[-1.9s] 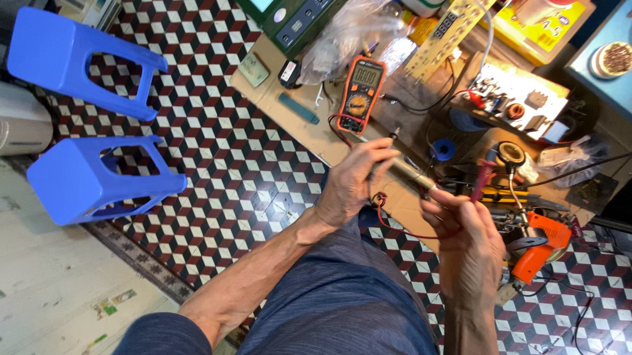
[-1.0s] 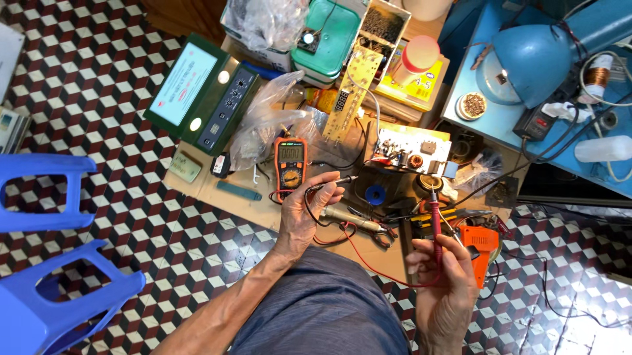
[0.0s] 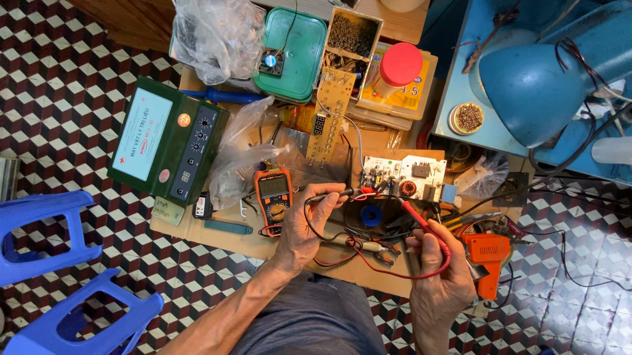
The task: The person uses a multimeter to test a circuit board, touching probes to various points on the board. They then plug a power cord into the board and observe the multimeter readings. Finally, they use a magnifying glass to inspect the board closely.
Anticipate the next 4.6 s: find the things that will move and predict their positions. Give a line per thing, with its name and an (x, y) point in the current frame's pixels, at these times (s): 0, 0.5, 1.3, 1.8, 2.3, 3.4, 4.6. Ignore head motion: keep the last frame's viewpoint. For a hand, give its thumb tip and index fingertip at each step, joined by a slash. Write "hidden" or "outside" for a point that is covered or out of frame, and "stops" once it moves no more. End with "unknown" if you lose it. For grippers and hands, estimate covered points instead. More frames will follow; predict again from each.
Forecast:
red test probe: (417, 218) (410, 223) (407, 218) (405, 214) (410, 216) (385, 190) (383, 185)
black test probe: (339, 194) (332, 194) (348, 202) (349, 203) (350, 202) (349, 205) (344, 205)
left hand: (333, 198)/(339, 188) (330, 184)/(335, 191) (356, 204)/(354, 197) (359, 207)/(355, 196) (365, 207)/(363, 189) (365, 206)/(362, 202) (363, 208)/(362, 201)
right hand: (428, 239)/(431, 223) (435, 229)/(426, 224) (427, 229)/(422, 221) (424, 226)/(419, 218) (434, 231)/(430, 224) (392, 194)/(396, 189) (390, 185)/(393, 183)

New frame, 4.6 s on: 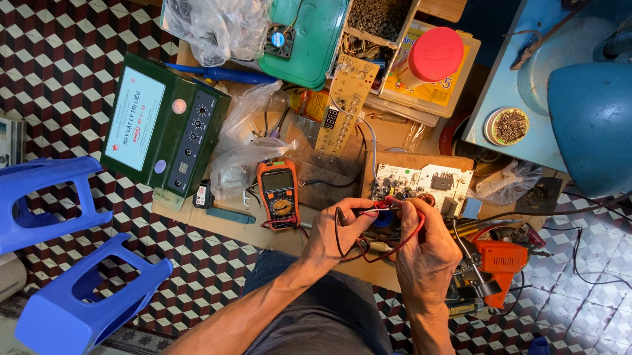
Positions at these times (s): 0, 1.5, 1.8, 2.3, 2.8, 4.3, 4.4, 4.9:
red test probe: (397, 203) (398, 208) (401, 211) (398, 227) (362, 230) (351, 203) stops
black test probe: (352, 212) (327, 201) (333, 203) (335, 203) (331, 195) (345, 183) stops
left hand: (372, 218)/(372, 207) (330, 218)/(330, 196) (340, 209)/(344, 191) (346, 209)/(347, 196) (340, 204)/(344, 185) (346, 191)/(351, 177) stops
right hand: (406, 206)/(409, 201) (405, 213)/(410, 208) (412, 221)/(414, 210) (400, 249)/(407, 233) (336, 250)/(351, 235) (325, 211)/(347, 199) (325, 210)/(349, 198) (329, 208)/(351, 193)

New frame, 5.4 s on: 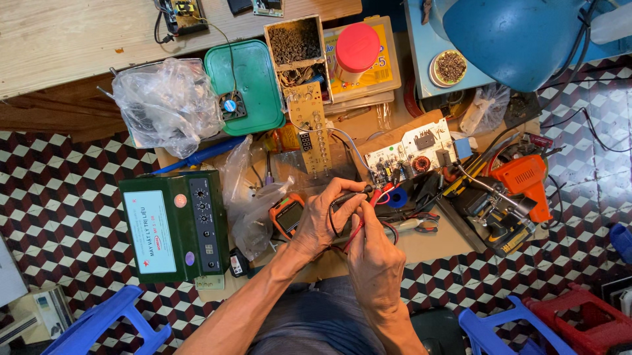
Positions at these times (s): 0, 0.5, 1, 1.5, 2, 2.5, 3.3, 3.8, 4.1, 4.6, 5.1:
orange digital multimeter: (287, 215) (287, 215) (287, 215) (287, 215) (287, 215) (287, 215) (309, 222) (310, 231) (297, 266) (259, 105) (257, 112)
red test probe: (371, 202) (370, 201) (370, 205) (371, 243) (368, 255) (368, 255) (382, 248) (399, 244) (400, 242) (367, 231) (370, 233)
black test probe: (357, 193) (357, 191) (355, 194) (351, 268) (352, 279) (352, 279) (373, 247) (390, 239) (387, 242) (354, 232) (358, 239)
left hand: (361, 199)/(359, 187) (362, 197)/(360, 185) (360, 200)/(358, 187) (360, 277)/(356, 262) (354, 288)/(356, 274) (352, 288)/(355, 274) (308, 236)/(289, 222) (310, 235)/(305, 225) (284, 263)/(294, 252) (247, 105)/(249, 101) (292, 191)/(292, 176)
right hand: (355, 221)/(366, 199) (355, 220)/(366, 199) (353, 226)/(364, 206) (368, 267)/(371, 247) (366, 277)/(368, 258) (364, 277)/(368, 259) (374, 262)/(381, 244) (392, 256)/(400, 239) (389, 253)/(398, 238) (354, 252)/(360, 232) (355, 250)/(362, 229)

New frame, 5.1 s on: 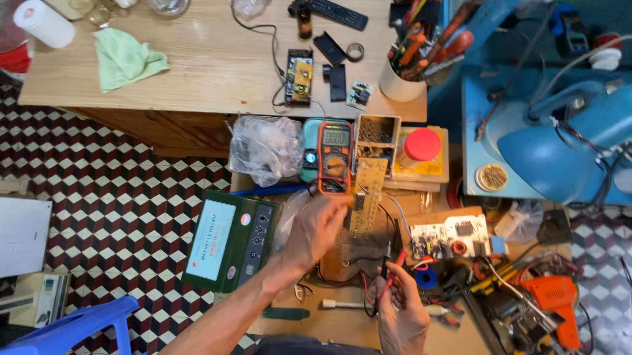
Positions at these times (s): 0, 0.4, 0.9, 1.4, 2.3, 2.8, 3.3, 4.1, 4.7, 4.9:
red test probe: (396, 268) (389, 258) (394, 258) (403, 250) stops
black test probe: (384, 271) (366, 289) (378, 242) (379, 240) (385, 242) stops
left hand: (341, 213)/(344, 201) (372, 281)/(388, 253) (378, 249)/(380, 234) (384, 246)/(384, 235) (389, 246)/(391, 237) (388, 248)/(390, 239) (391, 247)/(393, 239) (392, 246)/(395, 238) (389, 250)/(392, 238) (389, 250)/(391, 238)
right hand: (380, 281)/(389, 263) (375, 277)/(382, 262) (388, 277)/(397, 260) (387, 265)/(399, 250) stops

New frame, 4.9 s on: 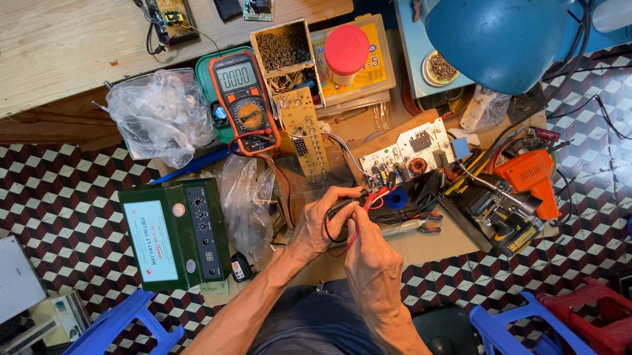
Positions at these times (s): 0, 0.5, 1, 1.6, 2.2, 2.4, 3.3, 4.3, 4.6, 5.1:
left hand: (354, 207)/(355, 191) (353, 207)/(357, 195) (352, 209)/(357, 195) (351, 202)/(352, 191) (354, 206)/(358, 193) (354, 207)/(358, 194) (356, 208)/(360, 196) (360, 209)/(363, 195) (358, 212)/(363, 200) (355, 216)/(362, 204)
right hand: (351, 226)/(359, 206) (351, 227)/(359, 207) (351, 228)/(359, 208) (351, 229)/(357, 208) (352, 230)/(358, 208) (353, 230)/(360, 209) (356, 231)/(361, 210) stops

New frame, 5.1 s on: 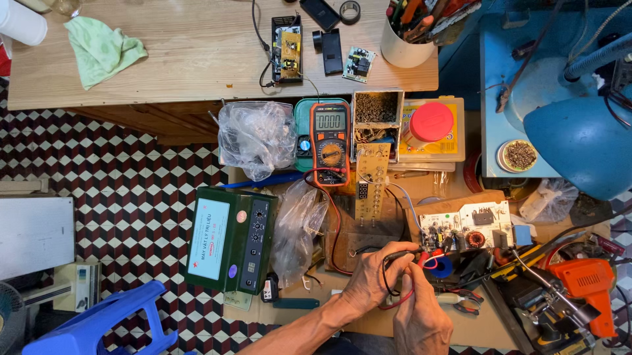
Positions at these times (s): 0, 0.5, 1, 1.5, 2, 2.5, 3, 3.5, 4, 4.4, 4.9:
red test probe: (421, 262) (424, 259) (423, 255) (424, 255) (423, 256) (417, 260) (447, 255) (451, 253) (465, 271) (499, 275) (472, 247)
left hand: (406, 262)/(414, 252) (408, 256)/(413, 246) (408, 249)/(413, 239) (408, 250)/(413, 239) (409, 248)/(414, 239) (410, 247)/(415, 237) (413, 248)/(415, 236) (415, 251)/(417, 238) (411, 250)/(415, 240) (414, 252)/(416, 241) (418, 259)/(417, 248)
right hand: (406, 281)/(414, 263) (406, 283)/(413, 261) (404, 276)/(413, 258) (405, 277)/(415, 258) (405, 278)/(414, 260) (403, 284)/(412, 265) (460, 271)/(462, 260) (459, 266)/(462, 254) (465, 299)/(474, 281) (508, 301)/(512, 281) (492, 247)/(484, 236)

